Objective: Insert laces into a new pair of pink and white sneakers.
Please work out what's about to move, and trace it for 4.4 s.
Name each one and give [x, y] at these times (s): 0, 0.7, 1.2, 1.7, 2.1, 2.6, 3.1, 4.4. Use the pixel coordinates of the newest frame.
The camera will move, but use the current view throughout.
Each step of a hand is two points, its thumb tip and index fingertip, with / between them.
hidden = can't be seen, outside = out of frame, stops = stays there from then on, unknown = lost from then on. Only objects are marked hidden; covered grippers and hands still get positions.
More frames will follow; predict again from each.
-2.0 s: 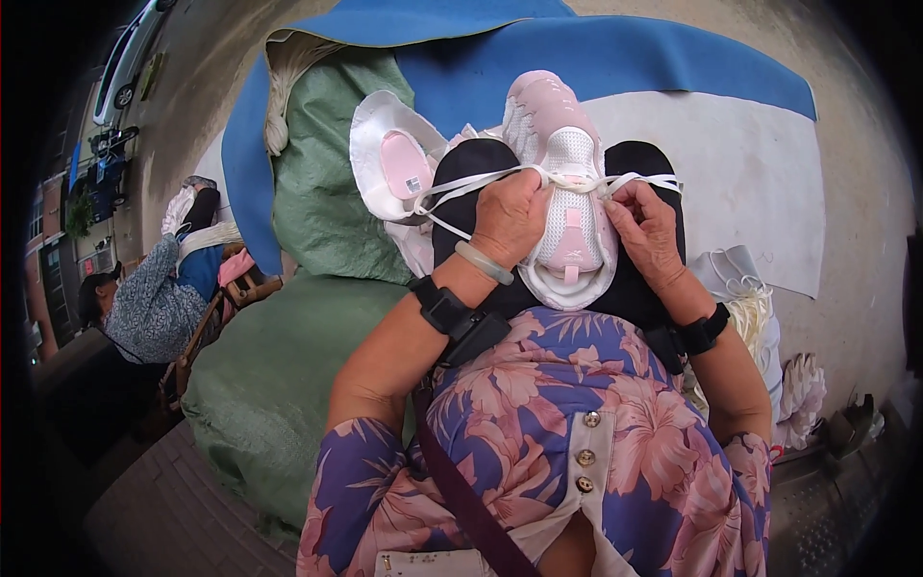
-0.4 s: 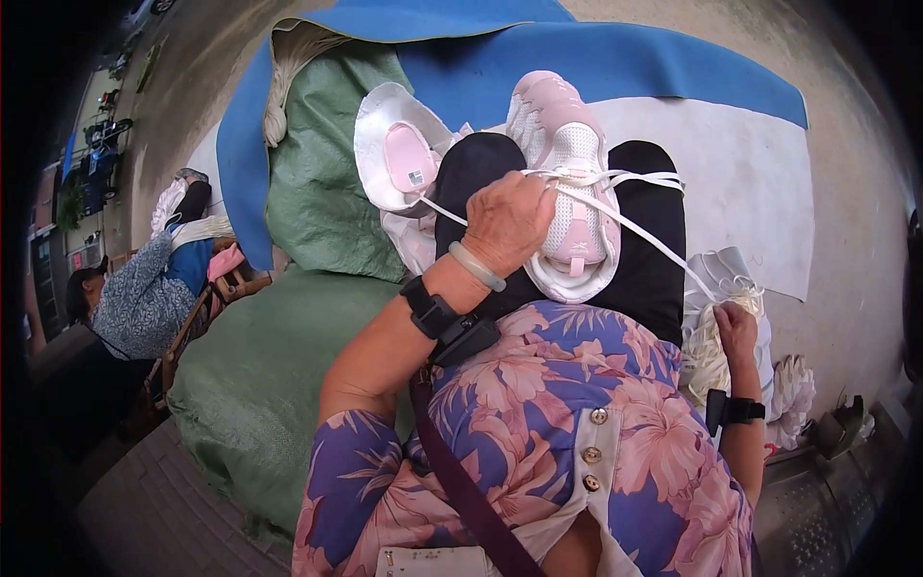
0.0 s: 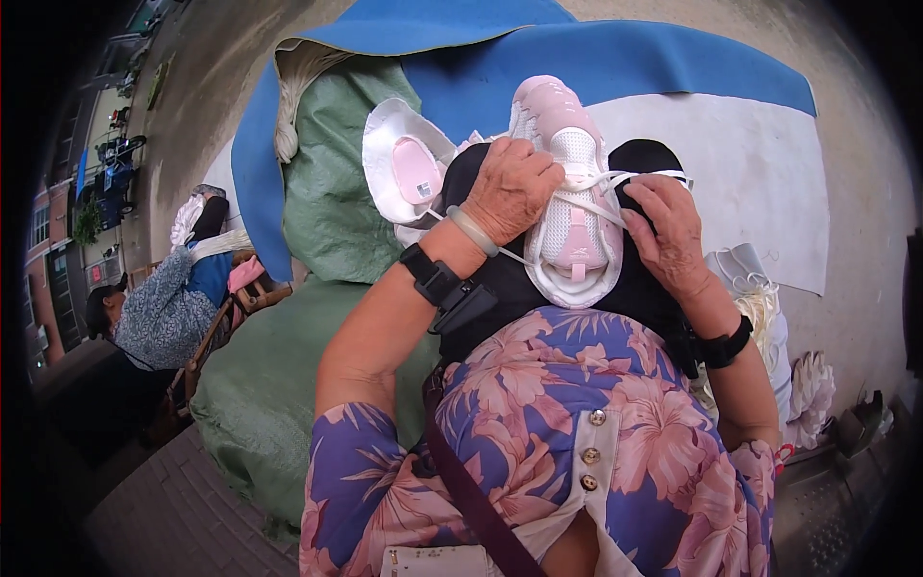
left hand: [545, 184]/[555, 171] [538, 189]/[544, 179] [559, 195]/[546, 186] [538, 185]/[533, 185] [535, 162]/[545, 172] [537, 204]/[528, 196] [547, 203]/[539, 184] [586, 207]/[583, 191]
right hand: [634, 214]/[635, 190] [593, 212]/[589, 202] [592, 216]/[589, 201] [589, 217]/[588, 203] [615, 225]/[621, 204] [682, 243]/[681, 235] [699, 291]/[699, 280] [607, 221]/[604, 187]

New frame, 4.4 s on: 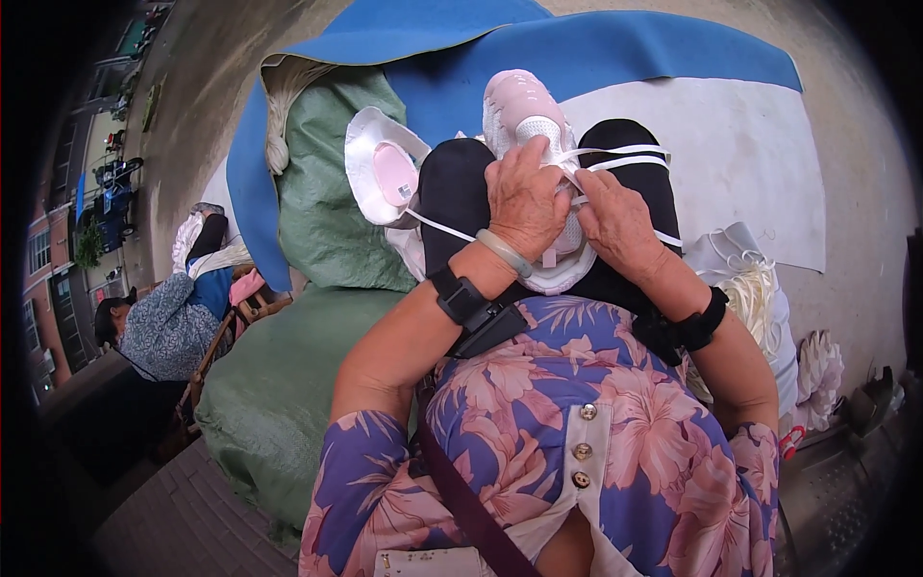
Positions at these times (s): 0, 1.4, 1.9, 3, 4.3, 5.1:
white shoelace: [568, 164] [545, 177] [547, 176] [549, 180] [563, 181] [550, 179]
left hand: [565, 194]/[561, 178] [323, 257]/[319, 250] [478, 195]/[471, 185] [530, 198]/[511, 200] [394, 239]/[398, 235] [440, 224]/[447, 251]
right hand: [587, 206]/[582, 173] [578, 218]/[604, 169] [599, 153]/[591, 137] [575, 173]/[583, 182] [700, 221]/[702, 214] [669, 220]/[662, 231]

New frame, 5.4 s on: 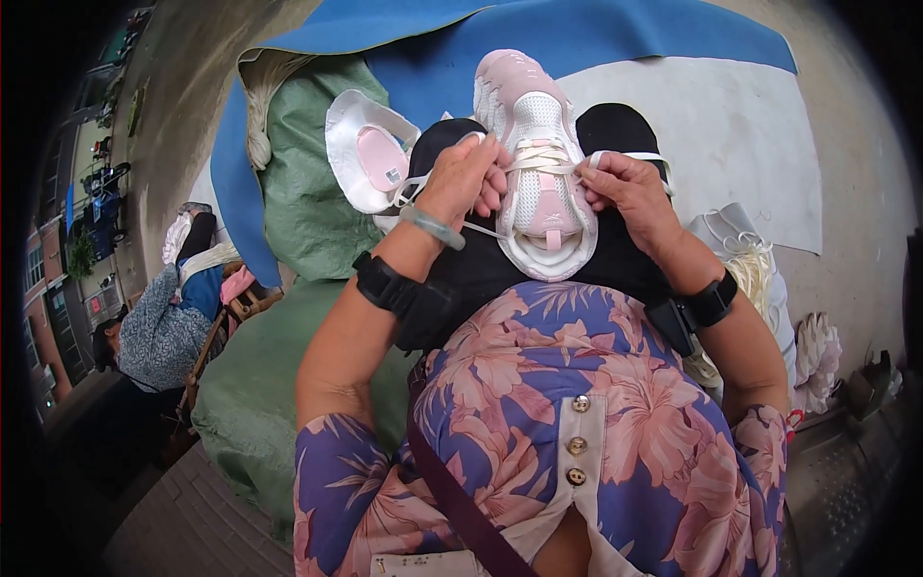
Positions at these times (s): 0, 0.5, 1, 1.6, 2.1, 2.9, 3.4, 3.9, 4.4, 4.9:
white shoelace: [542, 159] [544, 157] [541, 157] [543, 159] [543, 159] [543, 160] [520, 153] [534, 155] [528, 157] [552, 162]
left hand: [493, 139]/[505, 163] [462, 149]/[471, 160] [470, 157]/[476, 173] [505, 171]/[498, 171] [503, 162]/[497, 162] [512, 163]/[494, 150] [523, 200]/[508, 173] [523, 186]/[517, 174] [621, 207]/[610, 217] [543, 189]/[541, 181]
right hand: [584, 170]/[582, 180] [585, 167]/[582, 170] [579, 180]/[577, 173] [584, 180]/[598, 178] [587, 185]/[594, 179] [660, 107]/[652, 106] [538, 185]/[542, 179] [566, 193]/[564, 186] [640, 218]/[639, 215] [581, 213]/[581, 183]

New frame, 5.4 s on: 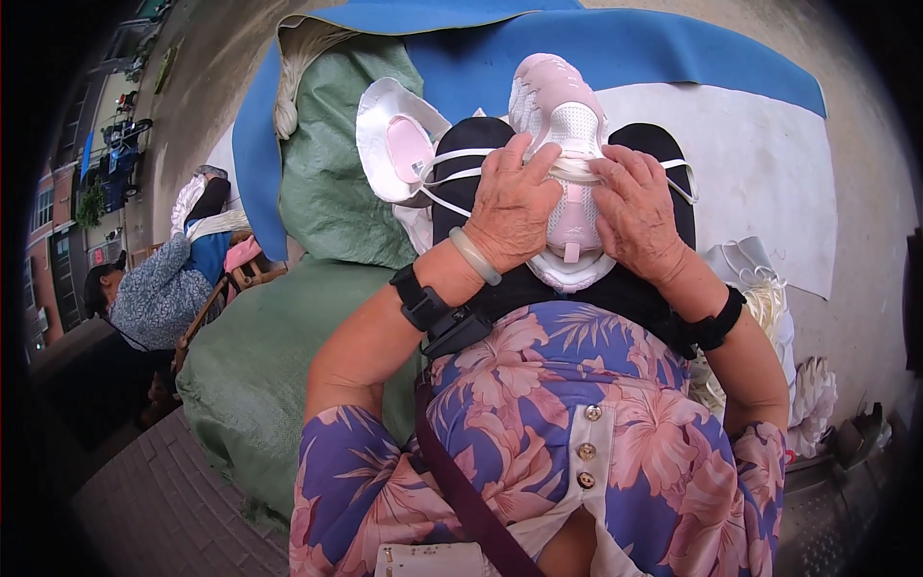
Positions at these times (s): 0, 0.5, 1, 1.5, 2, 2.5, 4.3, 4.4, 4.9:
pink and white sneaker: [568, 170] [571, 172] [573, 173] [575, 172] [573, 173] [569, 169] [547, 167] [546, 169] [554, 163]
white shoelace: [575, 169] [582, 166] [582, 165] [589, 164] [586, 163] [578, 164] [554, 160] [553, 160] [590, 160]
left hand: [547, 201]/[550, 191] [565, 197]/[567, 190] [562, 189]/[564, 180] [576, 189]/[582, 177] [573, 185]/[574, 177] [497, 151]/[500, 138] [503, 173]/[503, 169] [500, 172]/[500, 169] [578, 180]/[582, 173]
right hand: [605, 213]/[600, 194] [598, 198]/[598, 185] [607, 199]/[604, 183] [606, 197]/[604, 184] [606, 195]/[599, 181] [715, 217]/[718, 215] [786, 302]/[790, 292] [738, 282]/[744, 270] [577, 217]/[596, 162]

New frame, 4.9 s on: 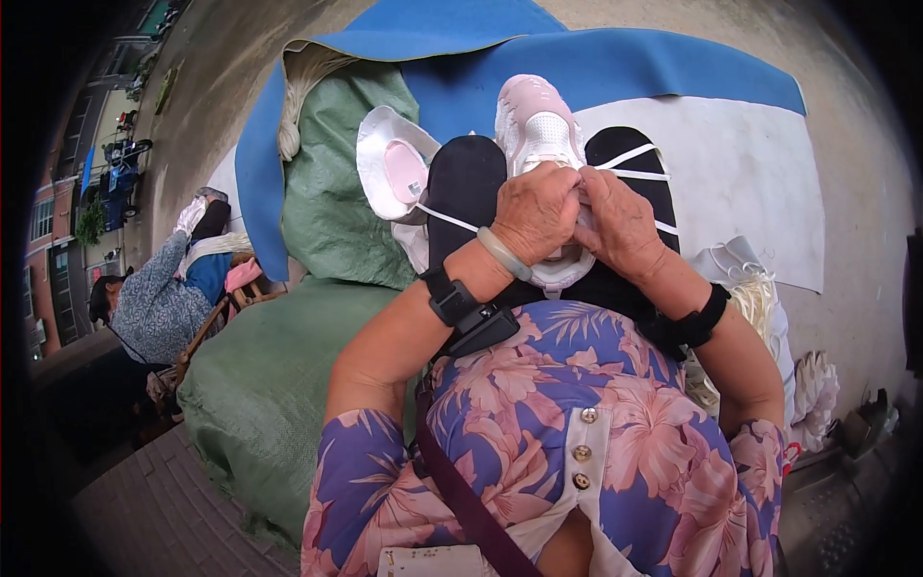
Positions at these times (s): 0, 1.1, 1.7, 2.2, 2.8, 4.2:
white shoelace: [580, 172] [578, 178] [544, 185] [558, 182] [559, 182] [571, 178]
left hand: [569, 190]/[572, 183] [568, 196]/[558, 196] [300, 264]/[295, 273] [500, 207]/[502, 183] [474, 257]/[461, 257] [540, 202]/[535, 193]
right hand: [570, 226]/[585, 173] [585, 212]/[581, 189] [589, 230]/[592, 194] [594, 185]/[598, 186] [601, 189]/[596, 187] [806, 34]/[789, 20]

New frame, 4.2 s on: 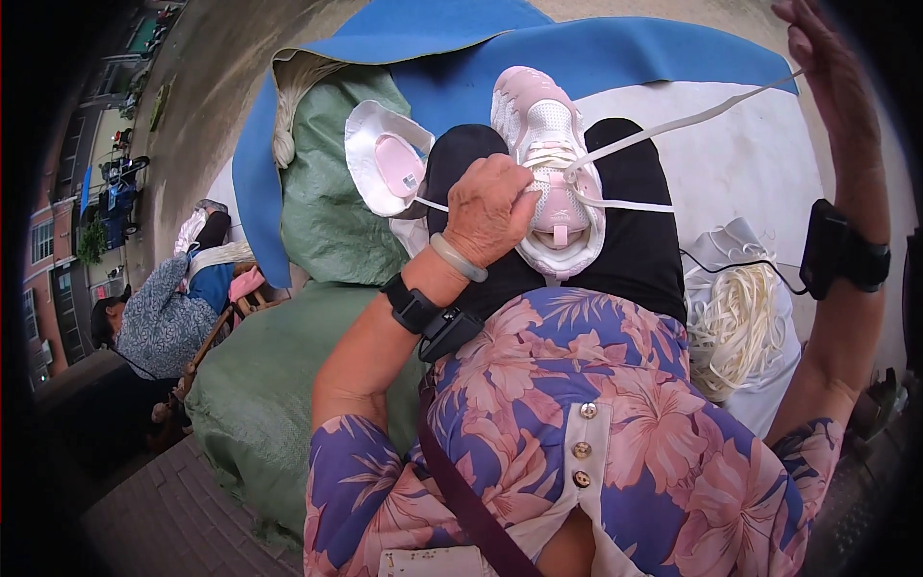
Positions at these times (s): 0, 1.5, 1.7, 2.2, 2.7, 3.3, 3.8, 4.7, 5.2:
left hand: [534, 193]/[528, 184] [624, 250]/[652, 235] [633, 284]/[656, 275] [540, 207]/[544, 194] [534, 202]/[551, 185] [538, 192]/[545, 177] [546, 193]/[544, 181] [362, 199]/[354, 195] [468, 189]/[472, 181]
right hand: [793, 7]/outside [623, 157]/[623, 163] [628, 148]/[626, 149] [596, 216]/[594, 204] [598, 201]/[594, 192] [584, 190]/[584, 180] [573, 189]/[574, 182] [604, 171]/[605, 164] [623, 188]/[627, 190]

